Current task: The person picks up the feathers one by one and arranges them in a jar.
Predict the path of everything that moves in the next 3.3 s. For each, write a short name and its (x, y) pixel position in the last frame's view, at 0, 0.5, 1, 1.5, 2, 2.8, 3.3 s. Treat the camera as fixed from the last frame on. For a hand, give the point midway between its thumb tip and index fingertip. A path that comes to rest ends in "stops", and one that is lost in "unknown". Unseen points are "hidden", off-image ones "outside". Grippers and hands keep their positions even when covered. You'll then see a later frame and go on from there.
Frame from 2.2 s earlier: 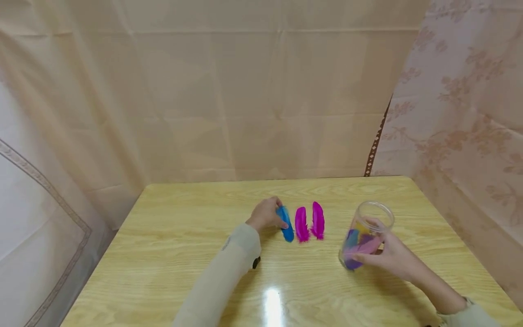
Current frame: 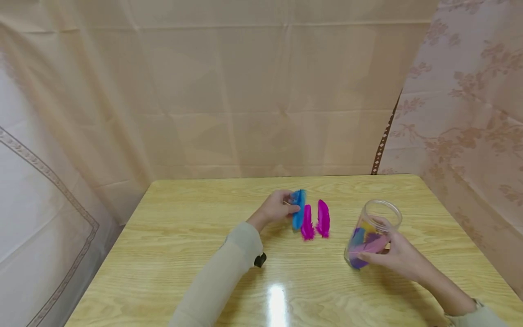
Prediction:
blue feather: (298, 210) (300, 207) (302, 206) (305, 206) (313, 205) (334, 197) (361, 193)
left hand: (300, 205) (302, 203) (304, 202) (307, 201) (317, 201) (338, 194) (364, 191)

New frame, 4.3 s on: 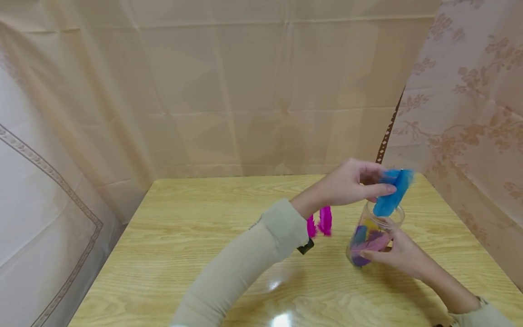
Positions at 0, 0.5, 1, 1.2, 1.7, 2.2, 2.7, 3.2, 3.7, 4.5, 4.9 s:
blue feather: (392, 193) (391, 197) (389, 204) (390, 207) (390, 209) (383, 229) (369, 246) stops
left hand: (394, 189) (392, 193) (389, 201) (389, 205) (389, 206) (393, 206) (391, 210) (390, 209) (375, 192) (323, 202) (315, 211)

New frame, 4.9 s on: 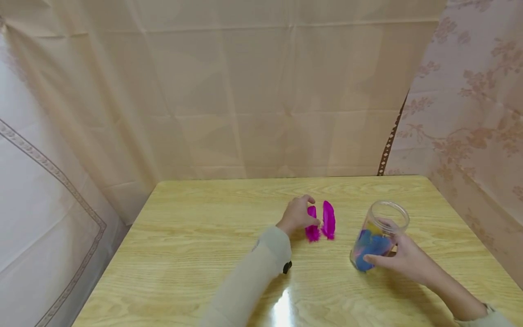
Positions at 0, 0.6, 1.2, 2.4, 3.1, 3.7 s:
magenta feather: (312, 223) (312, 221) (315, 222) (312, 227) (324, 230) (338, 230)
left hand: (318, 213) (317, 214) (317, 215) (315, 210) (323, 207) (333, 209)

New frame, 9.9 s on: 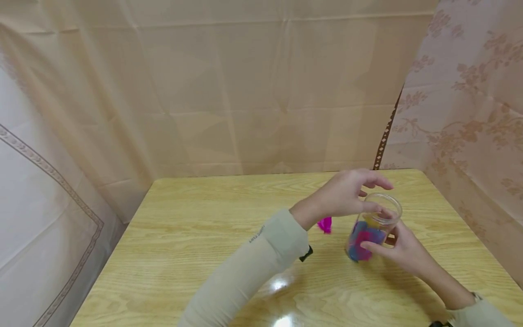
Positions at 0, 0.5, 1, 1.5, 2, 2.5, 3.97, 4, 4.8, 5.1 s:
magenta feather: (325, 224) (325, 224) (325, 224) (325, 224) (325, 224) (325, 224) (315, 207) stops
left hand: (388, 200) (387, 202) (380, 193) (359, 187) (343, 192) (332, 203) (315, 206) stops

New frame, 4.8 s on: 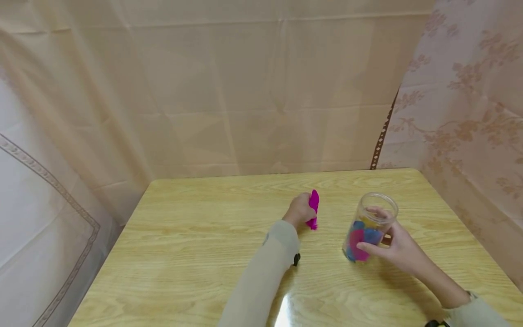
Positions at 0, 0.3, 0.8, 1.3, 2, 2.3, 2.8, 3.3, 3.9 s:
magenta feather: (314, 209) (313, 209) (314, 210) (319, 206) (331, 197) (334, 195) (341, 191) (350, 186) (361, 180)
left hand: (313, 207) (313, 207) (315, 208) (322, 198) (335, 191) (337, 189) (345, 184) (354, 180) (365, 175)

